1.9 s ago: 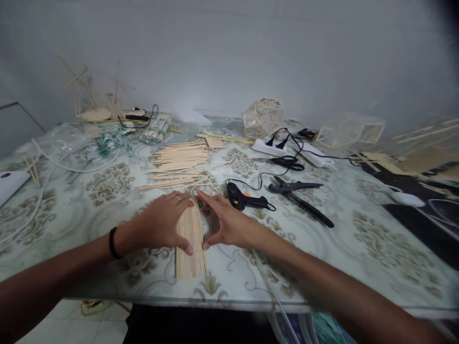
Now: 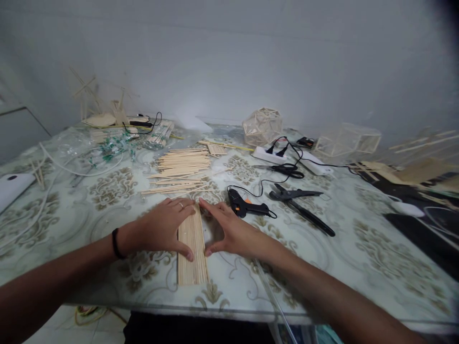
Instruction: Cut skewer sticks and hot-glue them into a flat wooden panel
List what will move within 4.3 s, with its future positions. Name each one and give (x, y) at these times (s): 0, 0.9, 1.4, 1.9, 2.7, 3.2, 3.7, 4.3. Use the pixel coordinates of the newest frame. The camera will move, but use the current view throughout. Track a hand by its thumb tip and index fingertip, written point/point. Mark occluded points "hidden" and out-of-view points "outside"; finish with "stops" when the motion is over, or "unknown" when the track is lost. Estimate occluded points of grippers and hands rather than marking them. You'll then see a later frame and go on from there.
right hand: (203, 258)/(198, 196) (204, 250)/(197, 196) (204, 250)/(197, 199) (204, 249)/(196, 198) (204, 251)/(196, 199) (203, 251)/(196, 199) (204, 250)/(195, 200) (205, 241)/(196, 209)

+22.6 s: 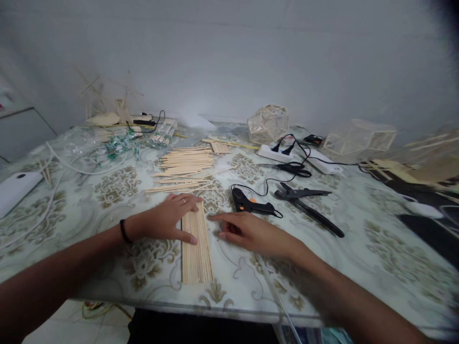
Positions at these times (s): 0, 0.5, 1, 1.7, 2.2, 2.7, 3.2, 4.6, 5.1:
black hot glue gun: (245, 204) (245, 204) (245, 204) (244, 204) (234, 201) (243, 200) (229, 232) (225, 241) (228, 244)
left hand: (197, 246)/(205, 203) (197, 247)/(205, 205) (197, 247)/(200, 215) (198, 247)/(202, 213) (197, 246)/(202, 214) (198, 246)/(205, 207) (197, 247)/(206, 205) (197, 246)/(204, 210) (197, 247)/(204, 210)
right hand: (218, 233)/(208, 222) (214, 238)/(202, 224) (213, 237)/(203, 228) (252, 211)/(239, 183) (245, 211)/(237, 190) (240, 203)/(247, 223) (234, 246)/(234, 242) (231, 253)/(237, 250) (233, 257)/(239, 255)

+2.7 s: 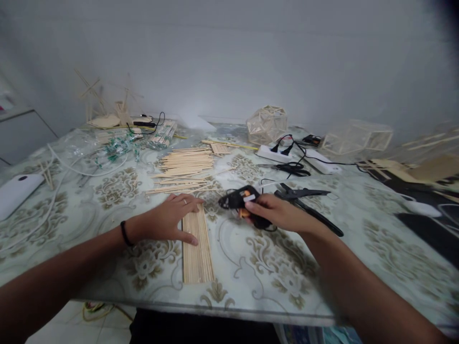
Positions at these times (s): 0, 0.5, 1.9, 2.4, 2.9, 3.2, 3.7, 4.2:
black hot glue gun: (242, 201) (230, 232) (226, 241) (228, 244) (226, 238) (225, 233) (225, 232) (225, 228)
right hand: (240, 204)/(247, 223) (235, 245)/(234, 242) (232, 253)/(237, 250) (233, 257)/(240, 255) (230, 250)/(237, 248) (229, 245)/(235, 244) (227, 242)/(233, 241) (227, 238)/(228, 236)

